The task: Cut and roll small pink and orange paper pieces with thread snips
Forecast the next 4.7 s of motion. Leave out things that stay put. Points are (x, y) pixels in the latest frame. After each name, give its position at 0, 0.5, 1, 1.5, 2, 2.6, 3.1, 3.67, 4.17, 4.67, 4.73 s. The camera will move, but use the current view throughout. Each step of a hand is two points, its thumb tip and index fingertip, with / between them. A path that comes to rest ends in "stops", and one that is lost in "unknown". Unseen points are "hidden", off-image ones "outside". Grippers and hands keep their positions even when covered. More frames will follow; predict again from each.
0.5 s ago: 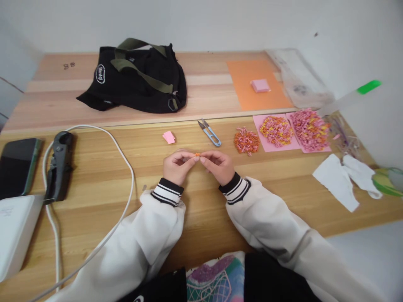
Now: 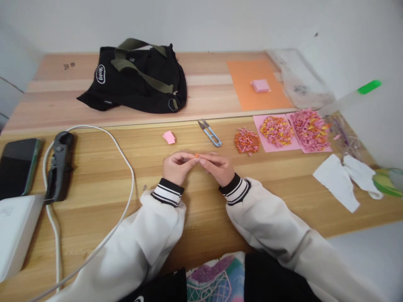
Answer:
small orange paper piece: (196, 155) (198, 160) (193, 163) (190, 168) (199, 173) (262, 145) hidden hidden hidden hidden hidden
small pink paper square: hidden hidden hidden hidden hidden hidden hidden (172, 138) (170, 137) (195, 159) (195, 160)
left hand: (202, 159)/(196, 159) (205, 164)/(197, 161) (205, 167)/(196, 163) (205, 175)/(194, 169) (216, 177)/(197, 172) (265, 145)/(246, 138) (183, 131)/(177, 130) (175, 141)/(168, 136) (174, 139)/(167, 134) (203, 164)/(194, 156) (203, 165)/(193, 156)
right hand: (200, 161)/(194, 158) (204, 160)/(199, 164) (212, 155)/(191, 165) (206, 156)/(183, 169) (210, 151)/(182, 174) (273, 136)/(238, 138) (228, 189)/(234, 201) (233, 187)/(238, 196) (232, 187)/(238, 195) (211, 147)/(207, 133) (208, 143)/(207, 127)

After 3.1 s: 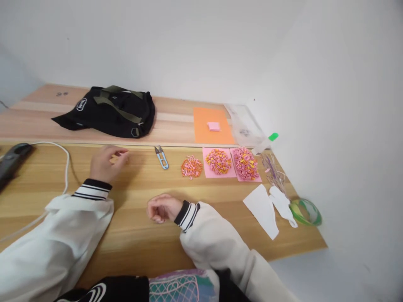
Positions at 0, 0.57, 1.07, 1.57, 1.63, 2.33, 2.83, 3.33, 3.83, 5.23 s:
small pink paper square: hidden (125, 158) (123, 157) (132, 177) (131, 177) (131, 178) (139, 183) (134, 181) stops
blue and silver thread snips: (162, 158) (162, 158) (162, 158) (161, 155) (160, 154) (164, 160) (158, 174) (155, 174) (149, 181) (147, 183)
left hand: (129, 152)/(127, 151) (126, 161)/(123, 156) (124, 158)/(121, 154) (136, 181)/(135, 175) (135, 181)/(134, 174) (133, 182)/(134, 172) (139, 187)/(140, 176) (137, 181)/(137, 183) (132, 178)/(128, 184) (134, 179)/(131, 184)
right hand: (148, 204)/(152, 216) (154, 203)/(159, 212) (153, 202)/(159, 212) (153, 168)/(153, 157) (154, 165)/(156, 152) (159, 166)/(158, 165) (142, 180)/(147, 181) (148, 173)/(147, 178) (141, 180)/(141, 188) (140, 181)/(149, 195)

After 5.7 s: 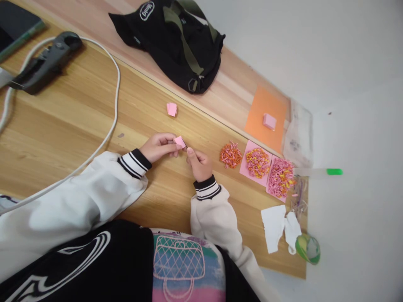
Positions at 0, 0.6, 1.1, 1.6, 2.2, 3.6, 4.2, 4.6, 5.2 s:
small pink paper square: (179, 143) (178, 138) (178, 139) (178, 139) (177, 136) (177, 136) (180, 139) (180, 139) (177, 134)
left hand: (185, 147)/(183, 149) (182, 143)/(177, 149) (183, 144)/(179, 149) (183, 144)/(178, 149) (181, 142)/(178, 145) (180, 141)/(176, 145) (183, 144)/(179, 147) (183, 144)/(179, 148) (179, 138)/(176, 144)
right hand: (189, 149)/(190, 164) (191, 148)/(185, 160) (189, 149)/(187, 164) (189, 149)/(188, 164) (188, 149)/(182, 157) (188, 150)/(180, 154) (188, 149)/(179, 153) (188, 149)/(180, 157) (187, 150)/(179, 153)

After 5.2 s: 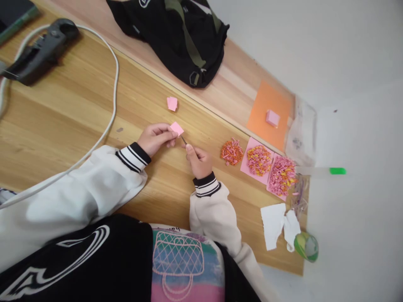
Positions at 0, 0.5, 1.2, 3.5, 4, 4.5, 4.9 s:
small pink paper square: (177, 129) (179, 132) (178, 131) (186, 143) (184, 145) (179, 135) (180, 138)
left hand: (179, 134)/(176, 139) (182, 139)/(179, 143) (182, 137)/(178, 142) (184, 144)/(178, 150) (187, 149)/(181, 152) (183, 138)/(176, 144) (183, 141)/(180, 145)

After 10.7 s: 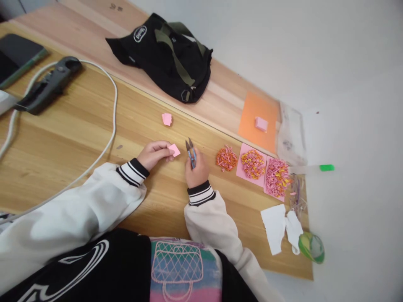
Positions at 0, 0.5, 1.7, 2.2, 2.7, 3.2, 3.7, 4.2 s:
small pink paper square: (174, 150) (180, 159) (180, 168) stops
left hand: (176, 153)/(174, 156) (180, 164)/(177, 163) (178, 157)/(174, 174) (179, 160)/(174, 175) (183, 164)/(174, 176) (182, 163)/(174, 176) (177, 159)/(172, 176) (181, 165)/(172, 177)
right hand: (189, 158)/(192, 147) (184, 160)/(184, 154) (183, 169)/(181, 175) stops

